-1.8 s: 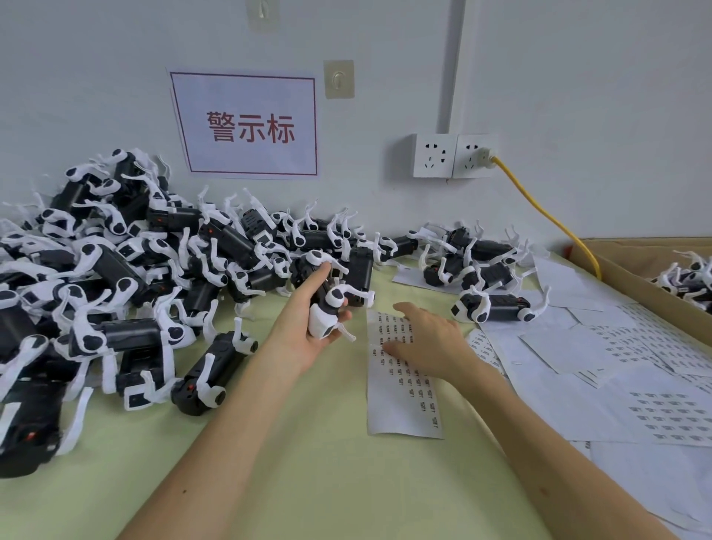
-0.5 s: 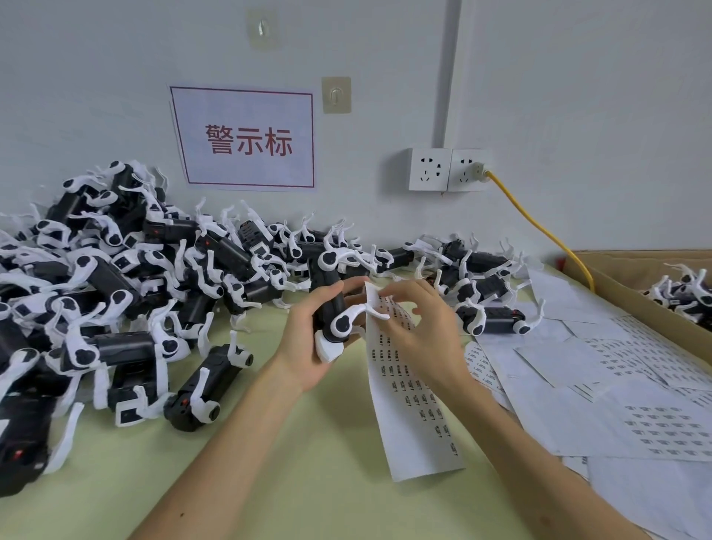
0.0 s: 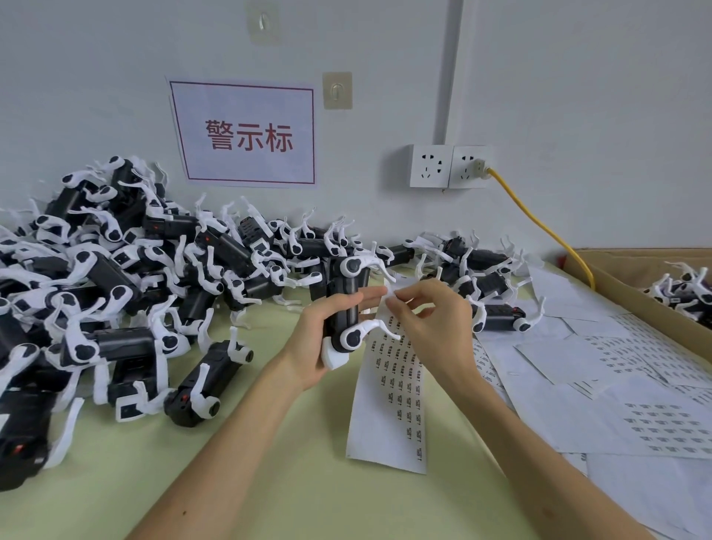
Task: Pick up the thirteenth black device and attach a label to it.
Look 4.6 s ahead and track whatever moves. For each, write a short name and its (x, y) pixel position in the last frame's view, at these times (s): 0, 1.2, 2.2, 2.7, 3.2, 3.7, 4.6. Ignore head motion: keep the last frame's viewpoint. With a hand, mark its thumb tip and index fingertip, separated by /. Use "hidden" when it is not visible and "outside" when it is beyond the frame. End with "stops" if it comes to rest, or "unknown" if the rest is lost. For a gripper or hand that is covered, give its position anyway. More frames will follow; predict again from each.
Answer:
black robot dog toy with white legs: (343, 306) (360, 317) (353, 313) (331, 302) (343, 305) (348, 309) (349, 311)
white label sheet strip: (390, 384) (390, 393) (382, 391) (391, 418) stops
left hand: (359, 294)/(390, 290) (387, 324)/(401, 306) (377, 318)/(399, 302) (354, 287)/(358, 299) (368, 292)/(374, 309) (379, 304)/(388, 313) (373, 301)/(380, 306)
right hand: (390, 298)/(394, 302) (413, 291)/(401, 296) (415, 292)/(406, 294) (418, 302)/(407, 280) (392, 304)/(390, 280) (395, 310)/(391, 273) (394, 320)/(385, 283)

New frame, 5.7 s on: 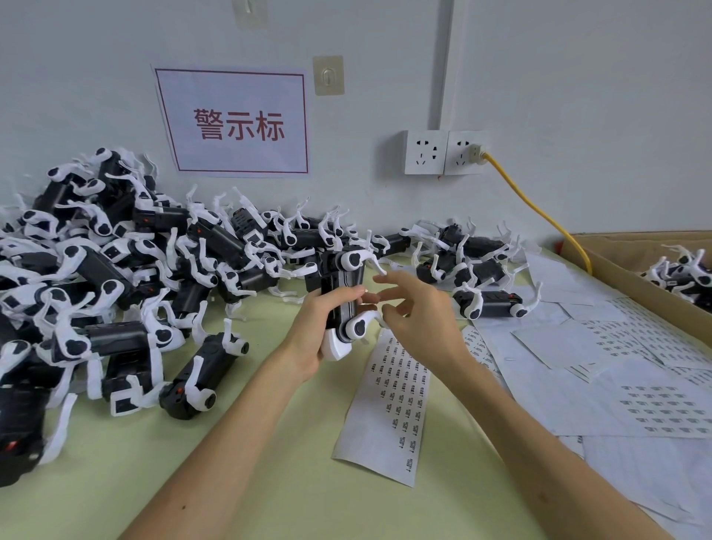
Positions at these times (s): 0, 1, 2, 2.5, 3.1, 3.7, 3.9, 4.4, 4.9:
black robot dog toy with white legs: (342, 298) (331, 293) (354, 302) (354, 302) (355, 303) stops
left hand: (369, 291)/(371, 304) (350, 274)/(358, 286) (336, 263)/(379, 286) (336, 262)/(377, 283) (341, 263)/(383, 285) (340, 261)/(381, 291) (339, 261)/(384, 284) (342, 262)/(383, 287) (343, 265)/(378, 287)
right hand: (393, 307)/(374, 279) (380, 289)/(381, 296) (373, 289)/(371, 299) stops

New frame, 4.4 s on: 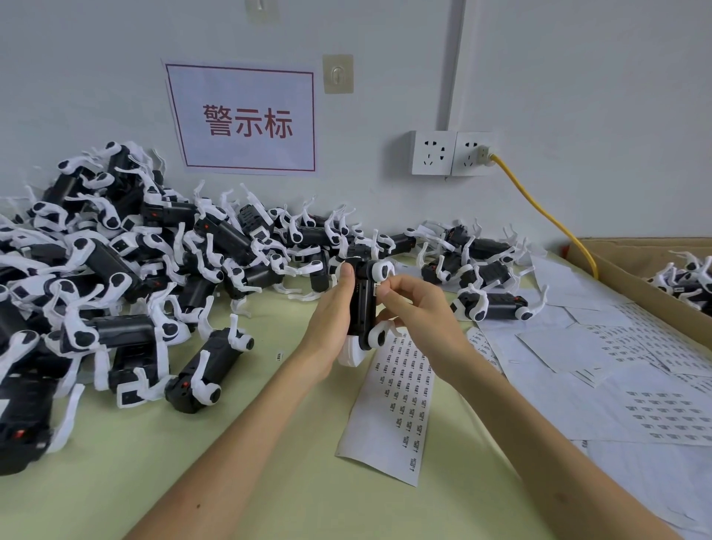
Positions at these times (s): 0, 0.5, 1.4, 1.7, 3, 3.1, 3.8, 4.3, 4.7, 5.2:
black robot dog toy with white legs: (362, 304) (363, 306) (362, 304) (362, 304) (363, 306) (363, 306) (370, 329) (392, 282) (708, 253) hidden
left hand: (350, 260)/(390, 286) (351, 263)/(384, 286) (351, 263)/(390, 286) (349, 258)/(399, 277) (357, 261)/(401, 284) (355, 262)/(401, 285) (376, 286)/(399, 336) (311, 265)/(356, 287) (368, 307)/(366, 313) (399, 352)/(384, 322)
right hand: (378, 288)/(374, 300) (379, 290)/(375, 302) (379, 285)/(380, 305) (376, 283)/(383, 298) (382, 302)/(386, 303) (383, 300)/(386, 301) (397, 293)/(382, 297) (427, 273)/(410, 294) (629, 265)/(587, 249) (392, 335)/(393, 316)

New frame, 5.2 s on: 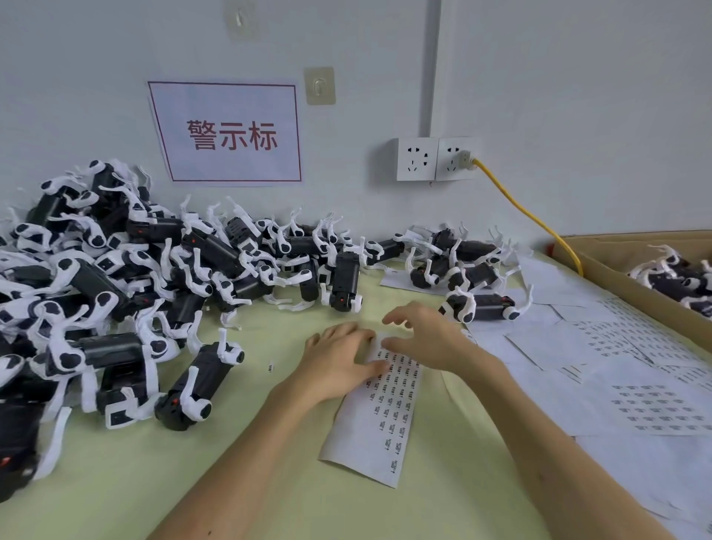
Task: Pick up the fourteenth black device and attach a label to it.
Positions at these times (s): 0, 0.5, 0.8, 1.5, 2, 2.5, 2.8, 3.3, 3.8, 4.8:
black robot dog toy with white legs: (345, 279) (345, 279) (379, 299) (368, 278) (345, 276) (348, 301) (380, 269) (329, 289) (350, 294) (325, 287)
left hand: (390, 358)/(375, 328) (382, 336)/(381, 304) (368, 326)/(369, 300) (356, 333)/(338, 312) (339, 288)/(334, 288) (330, 292)/(327, 303) (337, 280)/(343, 290) (317, 280)/(350, 285) (350, 293)/(371, 300) (305, 272)/(336, 285)
right hand: (383, 341)/(383, 322) (377, 349)/(371, 330) (371, 333)/(384, 302) (359, 274)/(372, 272) (380, 278)/(382, 299) (347, 317)/(351, 287) (376, 279)/(392, 242) (342, 311)/(330, 281) (347, 313)/(341, 266) (334, 309)/(332, 271)

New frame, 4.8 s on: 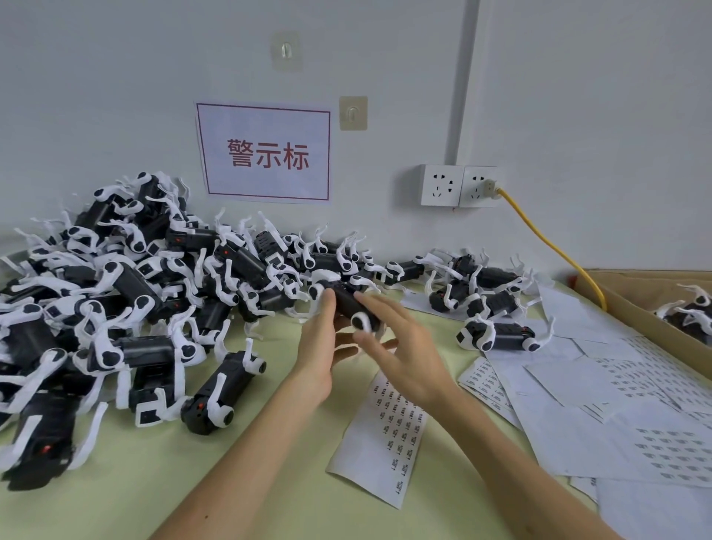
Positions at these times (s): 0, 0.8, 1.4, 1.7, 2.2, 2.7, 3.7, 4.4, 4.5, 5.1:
white label sheet strip: (383, 433) (383, 433) (386, 434) (392, 420) (404, 403) (390, 402) (388, 397) (395, 394) (391, 397) (386, 407)
black robot dog toy with white legs: (348, 305) (377, 311) (337, 317) (335, 323) (344, 324) (347, 328) (370, 346) (368, 341) (368, 344) (350, 324)
left hand: (330, 290)/(358, 304) (376, 302)/(405, 335) (356, 301)/(366, 307) (364, 310)/(368, 314) (375, 307)/(383, 309) (374, 315)/(390, 314) (402, 350)/(407, 333) (400, 340)/(406, 321) (404, 343)/(406, 327) (379, 311)/(381, 306)
right hand: (357, 328)/(356, 291) (414, 286)/(398, 287) (394, 378)/(403, 356) (398, 353)/(391, 331) (381, 334)/(384, 314) (388, 325)/(387, 316) (421, 309)/(410, 317) (428, 292)/(425, 301) (430, 291)/(426, 294) (403, 311)/(397, 291)

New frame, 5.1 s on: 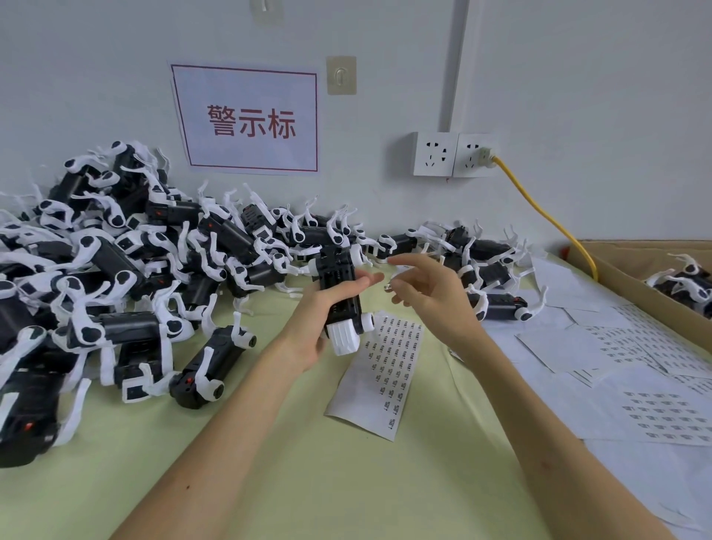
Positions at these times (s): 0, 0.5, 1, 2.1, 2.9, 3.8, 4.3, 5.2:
black robot dog toy with white legs: (340, 295) (351, 304) (337, 292) (334, 297) (345, 302) (349, 305) stops
left hand: (371, 281)/(373, 277) (383, 296)/(385, 291) (360, 272)/(368, 273) (318, 251)/(353, 274) (337, 251)/(364, 275) (347, 255)/(358, 293) stops
right hand: (395, 282)/(389, 262) (397, 291)/(391, 267) (392, 273)/(390, 272) (382, 269)/(379, 279) (365, 284)/(362, 294) stops

